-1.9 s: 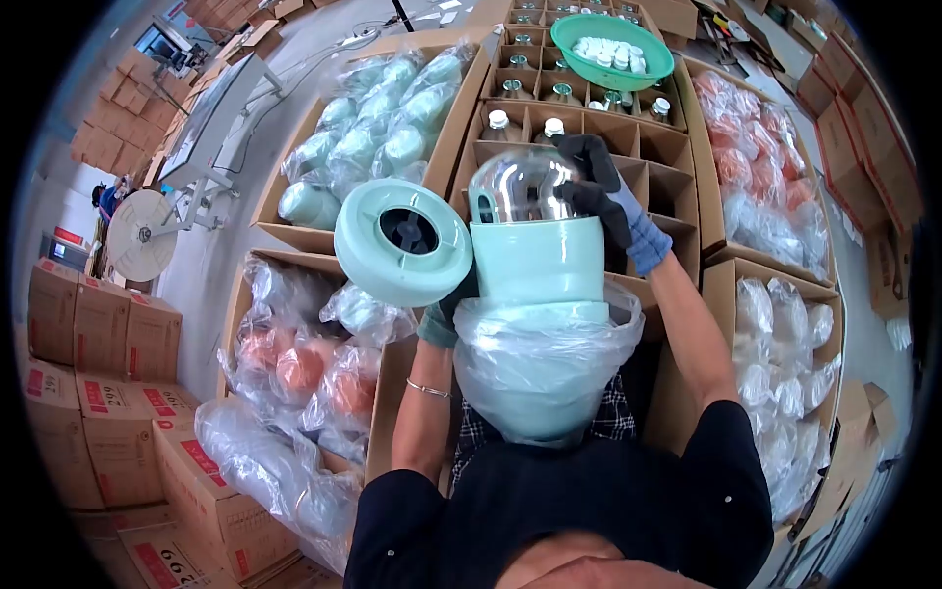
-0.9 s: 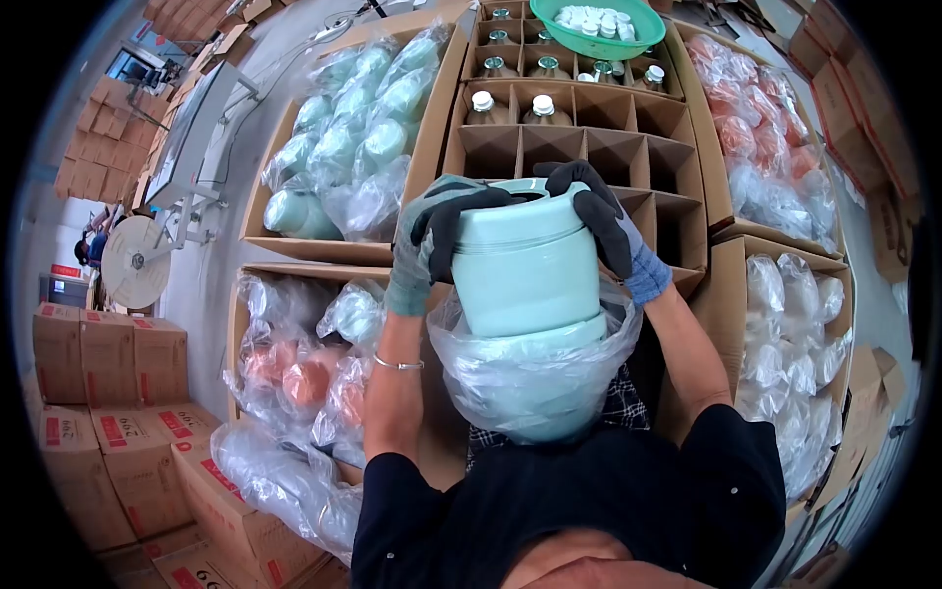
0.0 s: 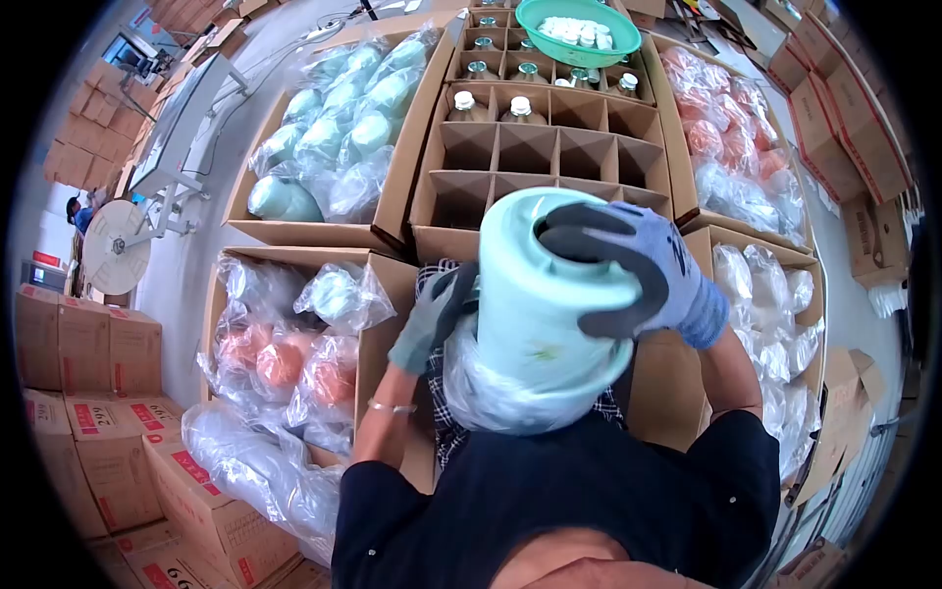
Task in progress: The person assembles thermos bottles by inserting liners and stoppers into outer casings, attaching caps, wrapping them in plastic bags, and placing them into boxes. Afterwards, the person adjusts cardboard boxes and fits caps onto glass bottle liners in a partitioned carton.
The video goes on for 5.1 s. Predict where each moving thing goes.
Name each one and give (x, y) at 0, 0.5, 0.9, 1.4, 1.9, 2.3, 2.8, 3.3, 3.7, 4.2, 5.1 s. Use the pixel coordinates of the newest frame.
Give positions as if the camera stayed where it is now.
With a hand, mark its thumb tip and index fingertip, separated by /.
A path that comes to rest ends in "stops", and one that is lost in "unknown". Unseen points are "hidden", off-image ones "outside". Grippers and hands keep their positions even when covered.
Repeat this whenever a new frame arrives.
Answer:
mint green thermos casing in plastic bag: (533, 327) (525, 326) (529, 337) (532, 308) (495, 304) (414, 303) (256, 342) (284, 286) stops
mint green thermos base cap: (562, 247) (547, 199) (554, 235) (545, 193) (489, 203) (495, 185) hidden hidden hidden hidden hidden
grey thermos casing in plastic bag: (261, 287) (261, 287) (261, 287) (261, 287) (261, 287) (261, 287) (261, 287) (261, 287) (261, 285) (170, 283) (504, 290)
left hand: (467, 276)/(478, 259) (468, 309)/(460, 271) (454, 288)/(468, 280) (471, 325)/(463, 263) (364, 140)/(377, 126) (364, 369)/(346, 353) (312, 353)/(295, 345) (309, 317)/(309, 316) (292, 299)/(289, 309) (199, 312)/(191, 308) (362, 178)/(391, 157)
right hand: (582, 330)/(552, 233) (536, 221)/(533, 203) (517, 232)/(515, 217) (525, 185)/(535, 181) (543, 244)/(523, 168) (474, 156)/(482, 156) (322, 297)/(313, 294) (332, 275)/(321, 263) (334, 276)/(321, 257) (325, 262)/(319, 240) (584, 321)/(574, 290)

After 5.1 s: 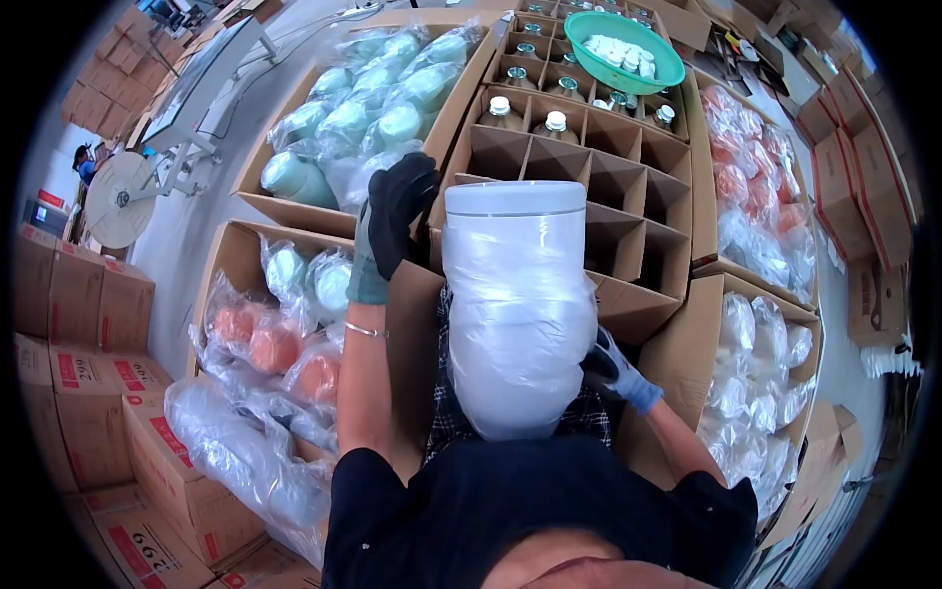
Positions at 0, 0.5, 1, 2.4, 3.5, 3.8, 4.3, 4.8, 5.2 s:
grey thermos casing in plastic bag: (517, 312) (532, 277) (517, 265) (519, 307) (519, 307) (513, 311) (508, 317) (526, 330) (513, 326)
grey thermos base cap: (515, 197) (534, 193) (515, 157) (418, 104) (493, 148) (541, 194) (528, 203) (536, 226) (516, 229)
silver glass thermos liner: (555, 131) (555, 131) (555, 131) (529, 65) (533, 218) hidden hidden hidden hidden
left hand: (393, 181)/(426, 162) (424, 173)/(449, 166) (475, 143)/(481, 117) (483, 108)/(514, 103) (456, 177)/(441, 132) (487, 197)/(504, 172) (472, 184)/(490, 168) (482, 207)/(488, 192) (463, 218)/(471, 204)
right hand: (591, 354)/(586, 322) (595, 181)/(573, 158) (582, 123)/(527, 122) (575, 154)/(551, 132) (581, 151)/(558, 143) (593, 200)/(573, 188) (590, 182)/(555, 177) (587, 179)/(571, 208) (567, 189)/(545, 205)

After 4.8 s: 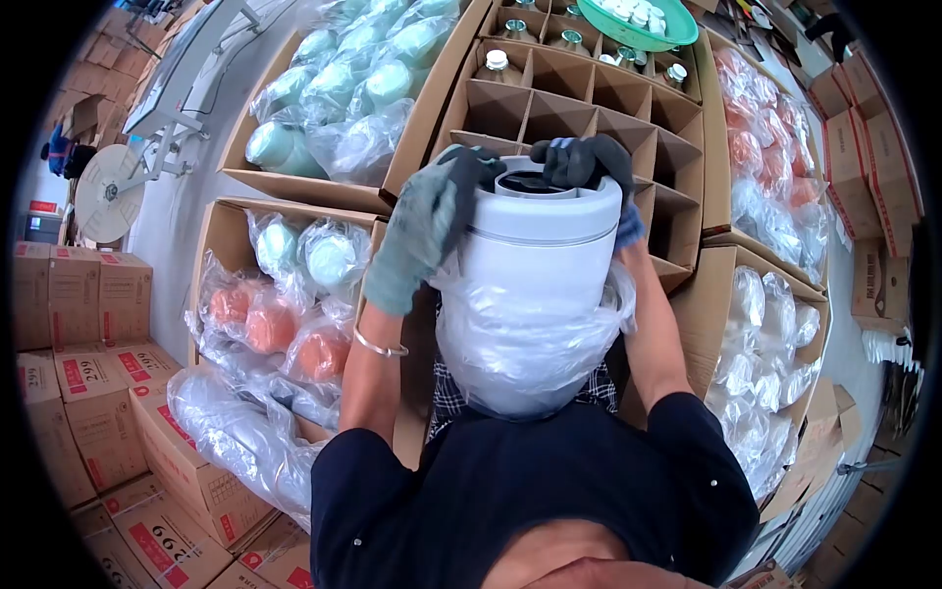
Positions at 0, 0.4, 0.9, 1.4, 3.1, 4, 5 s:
grey thermos casing in plastic bag: (530, 302) (516, 301) (563, 303) (545, 309) (496, 294) (258, 126) (310, 145)
grey thermos base cap: (542, 199) (518, 202) (610, 189) (607, 222) (490, 181) hidden hidden
left hand: (479, 179)/(486, 160) (458, 191)/(466, 172) (584, 358)/(568, 282) (477, 325)/(479, 287) (348, 135)/(359, 127) (240, 157)/(231, 141) (261, 163)/(260, 164)
right hand: (600, 144)/(581, 177) (579, 159)/(552, 176) (580, 186)/(610, 166) (619, 236)/(591, 206) (559, 254)/(560, 164) (319, 95)/(326, 86) (349, 145)/(357, 129)

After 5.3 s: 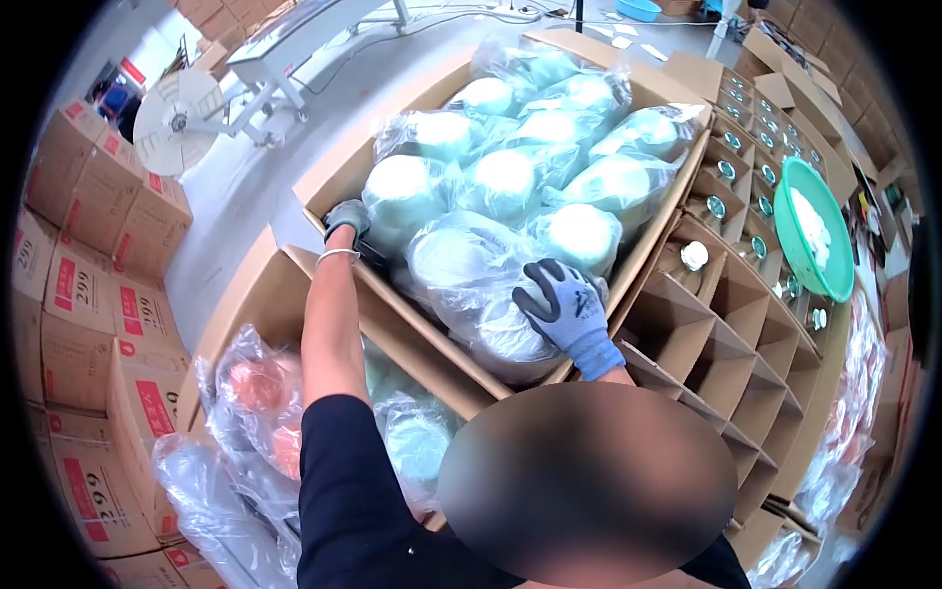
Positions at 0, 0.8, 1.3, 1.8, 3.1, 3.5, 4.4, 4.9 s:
mint green thermos casing in plastic bag: (400, 203) (652, 507) (615, 536) (625, 537) (625, 537) (625, 537) (628, 556) (633, 571)
mint green thermos base cap: hidden hidden (678, 438) (736, 543) (689, 325) (684, 323) (643, 468) (744, 554)
silver glass thermos liner: (687, 262) (687, 262) (687, 262) (687, 262) (688, 253) (820, 397) (712, 554) hidden
left hand: (361, 216)/(356, 209) (577, 563)/(590, 536) (597, 458)/(628, 417) (658, 538)/(697, 524) (675, 357)/(647, 316) (744, 362)/(754, 331) (607, 490)/(616, 453) outside/(753, 548)
right hand: (523, 297)/(535, 275) (791, 453)/(750, 416) outside/(663, 586) (786, 544)/(784, 506) (677, 264)/(694, 235) (799, 455)/(832, 435) (738, 571)/(728, 544) (791, 547)/(783, 514)

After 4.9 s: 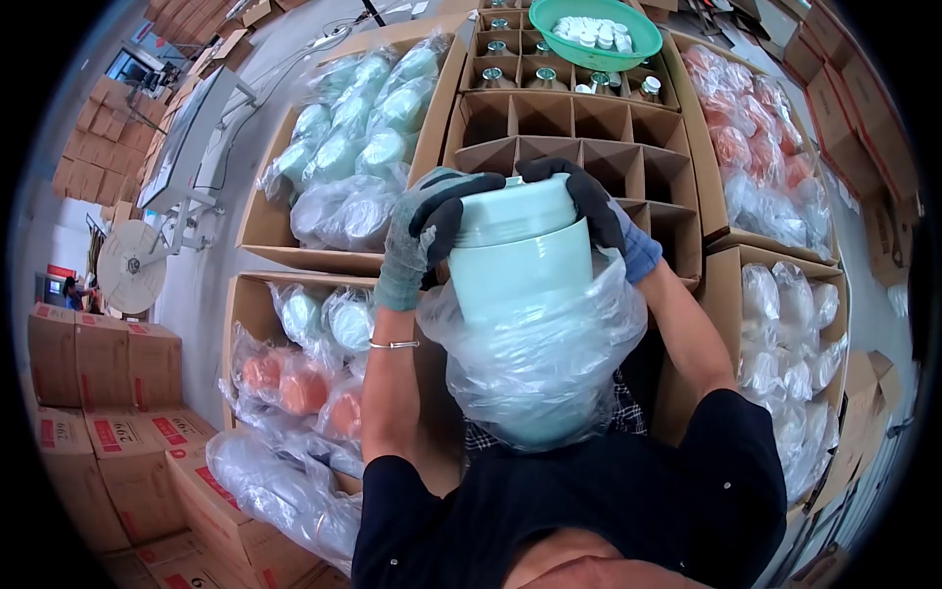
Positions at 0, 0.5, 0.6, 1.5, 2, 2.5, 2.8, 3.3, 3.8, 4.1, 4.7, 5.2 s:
mint green thermos casing in plastic bag: (530, 324) (543, 336) (542, 335) (560, 356) (523, 358) (507, 332) (354, 356) (247, 342) (256, 311) (256, 311) (256, 311) hidden
mint green thermos base cap: (512, 209) (528, 216) (545, 223) (554, 235) (491, 249) (500, 204) (441, 238) hidden hidden hidden hidden hidden
partitioned cardboard box: (574, 162) (574, 162) (574, 162) (574, 162) (574, 162) (574, 162) (574, 162) (574, 162) (574, 162) (569, 193) (616, 146) (697, 138)
left hand: (457, 219)/(466, 185) (562, 236)/(549, 202) (526, 235)/(523, 206) (571, 394)/(522, 323) (428, 388)/(421, 331) (412, 353)/(397, 317) (386, 432)/(373, 410) (268, 367)/(267, 357) (256, 339)/(251, 334) (456, 274)/(453, 233) (239, 219)/(205, 157) outside
right hand: (566, 177)/(540, 169) (540, 216)/(521, 216) (551, 216)/(536, 213) (511, 247)/(549, 213) (545, 255)/(526, 227) (528, 214)/(535, 184) (402, 190)/(388, 179) (476, 257)/(469, 247) (674, 286)/(682, 258) (640, 288)/(652, 275) (868, 262)/(896, 229) (878, 348)/(874, 292)

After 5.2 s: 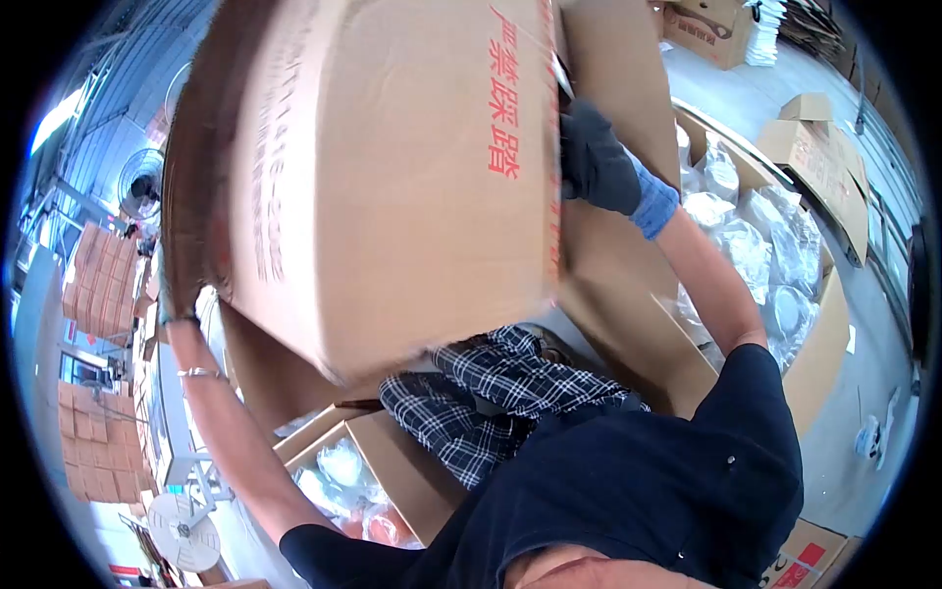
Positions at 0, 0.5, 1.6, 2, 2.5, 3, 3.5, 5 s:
partitioned cardboard box: (412, 177) (495, 144) (541, 153) (554, 142) (575, 140) (589, 159) (585, 167) hidden
large white foam sheets: hidden hidden (643, 50) (632, 20) (759, 138) (894, 317) (894, 317) hidden
left hand: (150, 217)/(153, 199) (463, 225)/(452, 66) (479, 4)/(492, 7) (532, 33)/(545, 53) (579, 92)/(551, 71) (587, 166)/(585, 148) (536, 224)/(516, 197) (369, 419)/(335, 408)
right hand: (581, 121)/(544, 105) (649, 44)/outside (613, 134)/(646, 97) (564, 100)/(617, 45) (802, 182)/(800, 177) (702, 228)/(712, 211) (660, 190)/(657, 185) (794, 435)/(789, 430)

